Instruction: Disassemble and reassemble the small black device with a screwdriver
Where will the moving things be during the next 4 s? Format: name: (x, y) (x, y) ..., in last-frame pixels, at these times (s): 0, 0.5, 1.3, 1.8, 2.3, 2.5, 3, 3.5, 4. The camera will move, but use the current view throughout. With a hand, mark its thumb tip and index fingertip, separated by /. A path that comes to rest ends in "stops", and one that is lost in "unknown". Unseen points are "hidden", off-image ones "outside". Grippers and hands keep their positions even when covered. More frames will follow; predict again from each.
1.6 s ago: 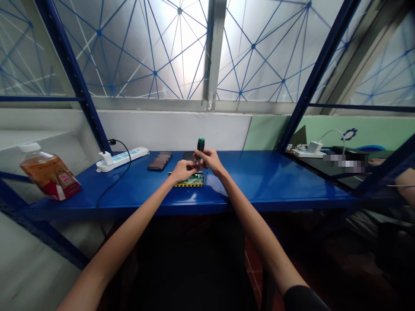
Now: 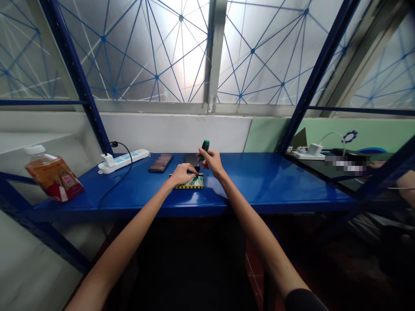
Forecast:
green and black screwdriver: (204, 153) (205, 151) (231, 150) (234, 151) (211, 152) (194, 156) (191, 157) (185, 158) (187, 158)
left hand: (194, 174)/(198, 176) (197, 177)/(199, 176) (208, 175)/(210, 175) (217, 175)/(218, 174) (187, 182)/(187, 176) (187, 189)/(187, 178) (186, 188)/(187, 179) (186, 188)/(187, 179) (189, 175)/(191, 178)
right hand: (199, 147)/(199, 157) (201, 147)/(200, 156) (224, 144)/(225, 152) (227, 145)/(229, 154) (207, 146)/(207, 148) (187, 151)/(189, 152) (185, 154)/(186, 154) (183, 157)/(184, 157) (188, 155)/(185, 156)

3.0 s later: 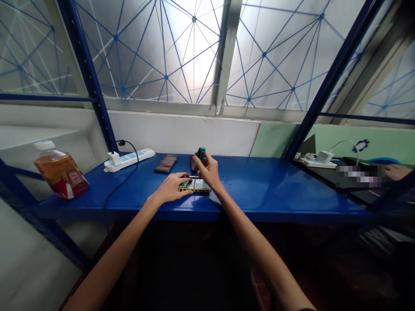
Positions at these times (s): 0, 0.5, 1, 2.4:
left hand: (193, 191)/(193, 181) (193, 191)/(194, 182) (197, 178)/(198, 181) (196, 177)/(198, 179)
right hand: (194, 157)/(194, 156) (193, 160)/(192, 159) (198, 158)/(194, 158) (191, 164)/(193, 165)

